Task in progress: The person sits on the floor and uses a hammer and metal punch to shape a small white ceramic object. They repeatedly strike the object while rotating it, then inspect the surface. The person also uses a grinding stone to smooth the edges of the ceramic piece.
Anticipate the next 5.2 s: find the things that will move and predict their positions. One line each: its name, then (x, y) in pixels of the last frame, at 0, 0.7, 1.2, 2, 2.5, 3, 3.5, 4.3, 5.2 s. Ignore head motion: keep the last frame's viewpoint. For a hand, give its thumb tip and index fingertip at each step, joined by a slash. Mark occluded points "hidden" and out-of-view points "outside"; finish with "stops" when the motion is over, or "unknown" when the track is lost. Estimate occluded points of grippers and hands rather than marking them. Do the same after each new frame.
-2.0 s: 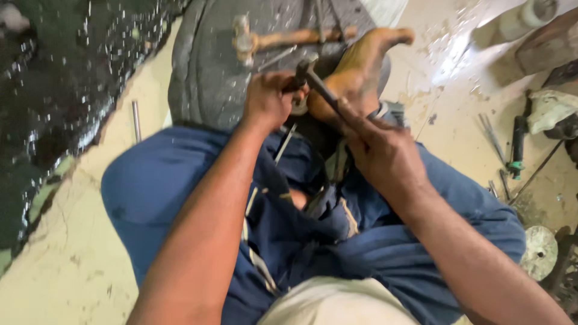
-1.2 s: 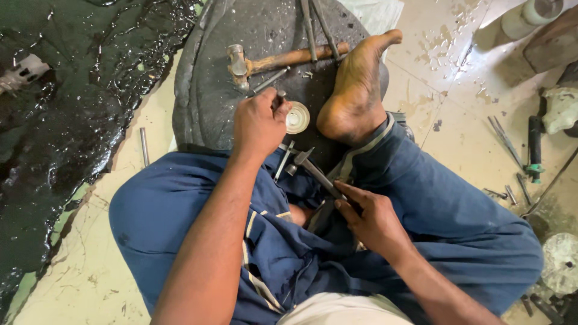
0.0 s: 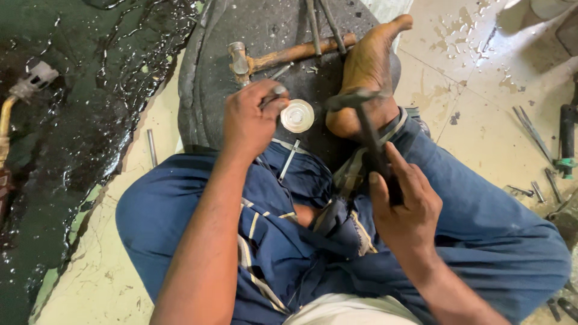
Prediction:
small hammer with dark metal handle: (371, 140) (342, 140) (339, 139) (337, 138) (360, 138) (359, 115) (340, 118) (336, 108) (345, 100)
slim steel punch: (273, 96) (294, 106) (281, 93) (289, 104) (294, 103) (291, 99) (287, 100) stops
left hand: (291, 102)/(285, 97) (293, 105)/(301, 95) (287, 93)/(290, 90) (286, 103)/(297, 91) (291, 101)/(297, 93) (286, 99)/(294, 88) (282, 102)/(290, 96) stops
right hand: (376, 173)/(386, 144) (352, 174)/(353, 138) (348, 172)/(351, 139) (347, 170)/(351, 138) (362, 159)/(375, 136) (360, 146)/(367, 122) (346, 150)/(349, 120) (344, 144)/(345, 116) (357, 132)/(363, 99)

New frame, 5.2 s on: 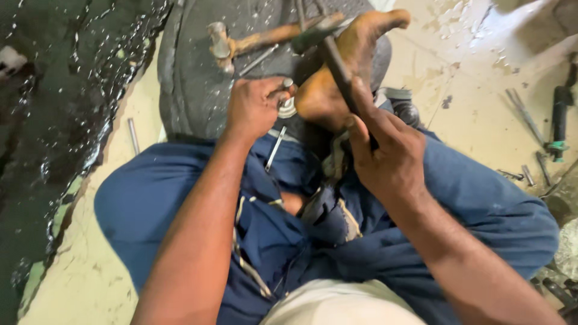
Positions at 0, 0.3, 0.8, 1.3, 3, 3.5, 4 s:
small hammer with dark metal handle: (343, 81) (331, 88) (337, 83) (340, 90) hidden hidden hidden
right hand: (356, 115)/(361, 79) (347, 121)/(341, 92) (354, 120)/(351, 86) (355, 125)/(354, 89) (404, 265)/(402, 250) outside outside

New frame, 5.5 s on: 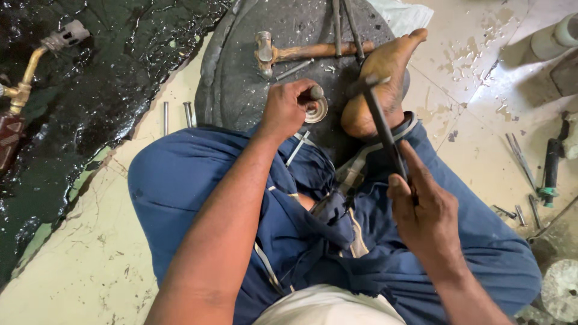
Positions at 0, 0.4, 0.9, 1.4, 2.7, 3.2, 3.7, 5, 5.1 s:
small hammer with dark metal handle: (387, 137) (368, 114) (359, 116) (356, 129) (409, 125) (436, 124) (390, 114) (362, 124) (379, 115)
thick dark steel punch: (313, 96) (315, 95) (320, 97) (322, 99) (320, 88) (326, 98) stops
left hand: (312, 102)/(318, 88) (317, 101)/(317, 88) (317, 103)/(320, 93) (317, 104)/(321, 94) (311, 95)/(319, 84) (318, 105)/(323, 93) (319, 104)/(319, 93) (317, 107)/(308, 101) (319, 113)/(313, 102)
right hand: (396, 182)/(407, 149) (377, 161)/(382, 129) (375, 168)/(375, 141) (371, 172)/(372, 143) (403, 167)/(422, 136) (420, 160)/(440, 135) (395, 161)/(394, 147) (374, 168)/(377, 136) (386, 160)/(392, 134)

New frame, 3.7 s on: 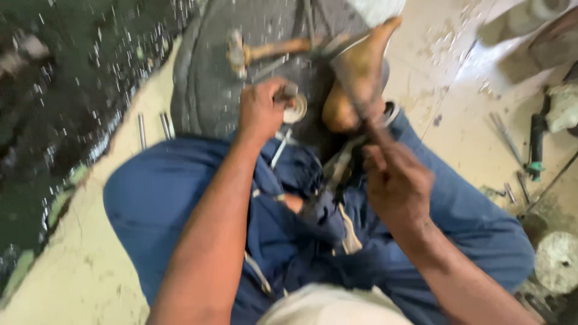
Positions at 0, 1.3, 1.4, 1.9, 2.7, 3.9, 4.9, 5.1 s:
small hammer with dark metal handle: (359, 104) (355, 117) (378, 102) (361, 116) (360, 124) (367, 124) (381, 130) (405, 127)
left hand: (293, 99)/(291, 88) (291, 102)/(281, 97) (293, 108)/(286, 98) (293, 108)/(287, 98) (299, 104)/(291, 91) (296, 105)/(292, 96) stops
right hand: (369, 151)/(367, 137) (350, 159)/(349, 128) (361, 151)/(363, 125) (358, 164)/(355, 136) (354, 165)/(350, 135) (358, 168)/(358, 143) (363, 161)/(364, 137) (375, 156)/(384, 135)

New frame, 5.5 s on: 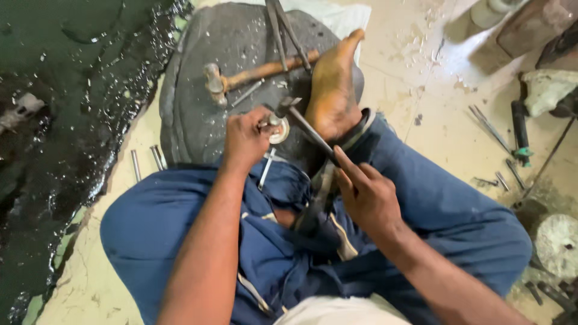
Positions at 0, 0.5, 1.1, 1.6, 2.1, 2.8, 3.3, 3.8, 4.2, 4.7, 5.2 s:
small hammer with dark metal handle: (319, 143) (331, 200) (327, 194) (338, 210) stops
small white ridged disc: (277, 130) (277, 130) (269, 119) (359, 237) (367, 262) (362, 264) (357, 266) (348, 260) (353, 270) (349, 273) (351, 256)
thick dark steel punch: (270, 122) (223, 132) (226, 142) (230, 152) stops
left hand: (275, 124)/(271, 120) (231, 142)/(216, 134) (271, 140)/(273, 134) (331, 253)/(336, 222) (342, 262)/(350, 238) (341, 267)/(346, 238) (333, 267)/(337, 234) (335, 275)/(337, 243) (347, 280)/(338, 269) (343, 281)/(328, 276) (338, 267)/(334, 233)
right hand: (340, 174)/(336, 150) (347, 217)/(333, 207) (338, 210)/(326, 205) (387, 240)/(374, 210) (389, 250)/(367, 229) (387, 255)/(367, 237) (379, 253)/(360, 234) (364, 265)/(350, 249) (360, 272)/(339, 260) (351, 283)/(337, 265) (352, 282)/(343, 257)

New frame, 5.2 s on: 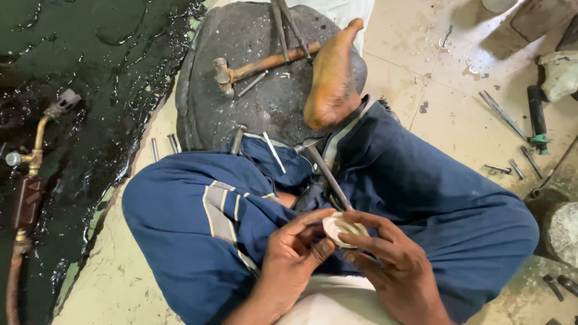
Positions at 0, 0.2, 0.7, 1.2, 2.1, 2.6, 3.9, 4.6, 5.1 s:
small white ridged disc: (343, 230) (345, 229) (331, 225) (325, 225) (277, 110) stops
thick dark steel punch: (238, 139) (238, 139) (238, 139) (238, 139) (238, 139) (239, 130) (225, 101) (276, 184) (238, 105)
left hand: (333, 242)/(332, 212) (333, 244)/(335, 204) (308, 225)/(324, 193) (297, 219)/(318, 195) (235, 126)/(227, 127) (252, 139)/(239, 129) (240, 106)/(228, 99) (275, 166)/(262, 161) (249, 113)/(245, 109)
right hand: (348, 259)/(339, 234) (354, 259)/(359, 217) (357, 258)/(365, 224) (349, 256)/(352, 227) (289, 104)/(292, 105) (286, 100)/(295, 101) (277, 84)/(287, 82) (325, 194)/(327, 167) (344, 213)/(336, 198)

